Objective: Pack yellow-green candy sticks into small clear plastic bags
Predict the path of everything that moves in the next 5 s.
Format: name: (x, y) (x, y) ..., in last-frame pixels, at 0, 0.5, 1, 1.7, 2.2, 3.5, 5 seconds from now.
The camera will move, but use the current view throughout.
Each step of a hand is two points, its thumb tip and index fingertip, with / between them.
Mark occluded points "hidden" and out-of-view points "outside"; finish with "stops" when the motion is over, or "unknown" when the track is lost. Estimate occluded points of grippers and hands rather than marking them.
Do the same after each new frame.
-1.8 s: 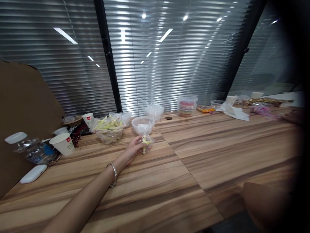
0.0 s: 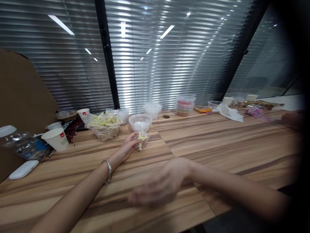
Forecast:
small clear bag of yellow-green candy sticks: (141, 140) (143, 141) (144, 141) (147, 143) (147, 150) (146, 154) (150, 158)
left hand: (143, 139)/(142, 133) (145, 142)/(145, 134) (144, 140)/(144, 133) (145, 144)/(145, 136) (146, 143)/(145, 140) (147, 143)/(144, 143) (150, 151)/(149, 144)

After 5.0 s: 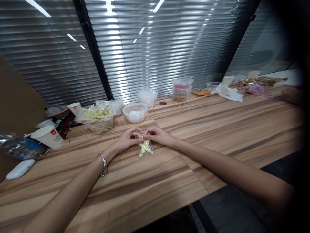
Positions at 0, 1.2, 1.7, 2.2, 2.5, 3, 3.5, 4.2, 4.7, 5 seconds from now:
small clear bag of yellow-green candy sticks: (145, 147) (146, 148) (148, 148) (143, 130) (145, 128) (146, 130) (144, 132) stops
left hand: (145, 140)/(143, 133) (145, 147)/(147, 133) (145, 147)/(147, 132) (141, 133)/(138, 123) (141, 133)/(140, 124) (141, 133)/(141, 126) (141, 134)/(140, 127) (139, 134)/(141, 128) (137, 133)/(139, 126) (140, 138)/(140, 128)
right hand: (144, 137)/(143, 139) (145, 134)/(143, 138) (145, 135)/(144, 138) (147, 131)/(144, 124) (147, 132)/(144, 123) (146, 132)/(143, 125) (146, 132)/(142, 127) (145, 136)/(145, 131) (146, 133)/(145, 128) (146, 134)/(145, 128)

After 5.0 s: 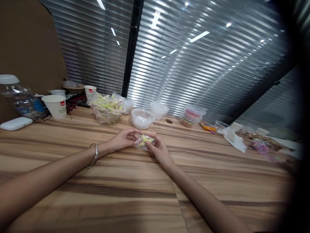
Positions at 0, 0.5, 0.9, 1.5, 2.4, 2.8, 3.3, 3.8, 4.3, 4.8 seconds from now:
small clear bag of yellow-green candy sticks: (144, 141) (142, 143) (143, 141) (142, 140) (141, 144) (141, 145) (141, 142) (143, 138) (137, 146) (140, 146)
left hand: (139, 143)/(143, 134) (139, 140)/(141, 135) (139, 139)/(138, 138) (138, 137)/(141, 134) (139, 138)/(142, 136) (139, 140)/(140, 138) (138, 135)/(139, 133) (139, 136)/(140, 133) stops

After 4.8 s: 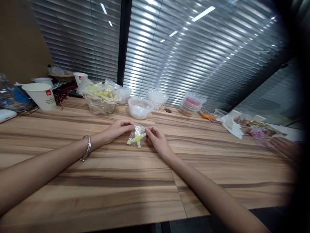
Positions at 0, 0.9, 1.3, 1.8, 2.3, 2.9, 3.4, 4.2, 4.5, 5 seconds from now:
small clear bag of yellow-green candy sticks: (137, 137) (136, 138) (135, 139) (135, 140) (136, 142) (135, 144) (136, 149) (136, 145) (136, 142) (138, 142)
left hand: (136, 127)/(138, 129) (137, 129)/(137, 131) (137, 131)/(136, 131) (137, 131)/(136, 132) (138, 132)/(136, 133) (137, 133)/(135, 134) (139, 138)/(137, 140) (138, 135)/(133, 137) (138, 132)/(131, 135) (139, 133)/(142, 133)
right hand: (147, 130)/(145, 133) (144, 133)/(146, 135) (144, 133)/(146, 136) (144, 134)/(145, 136) (143, 134)/(143, 136) (143, 135)/(142, 137) (140, 138)/(140, 140) (141, 135)/(142, 139) (143, 132)/(144, 138) (144, 133)/(143, 137)

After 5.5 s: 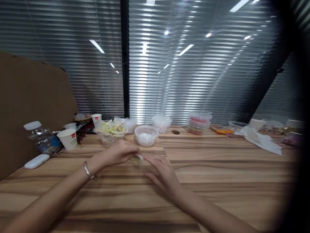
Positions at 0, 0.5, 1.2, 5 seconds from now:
small clear bag of yellow-green candy sticks: (139, 158) (105, 116) (107, 123) hidden
left hand: (138, 154)/(141, 156) (102, 113)/(103, 111) (104, 120)/(104, 116) unknown

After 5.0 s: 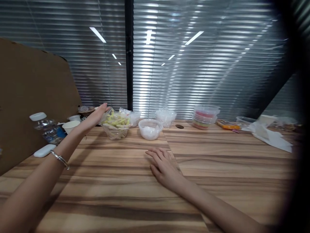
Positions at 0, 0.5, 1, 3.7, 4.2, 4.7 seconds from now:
small empty clear plastic bag: hidden hidden hidden (147, 130) (148, 118) (132, 122)
right hand: (155, 165)/(146, 154) (155, 165)/(146, 154) (155, 165)/(146, 154) (148, 131)/(145, 128) (149, 107)/(145, 109) (124, 115)/(126, 109)

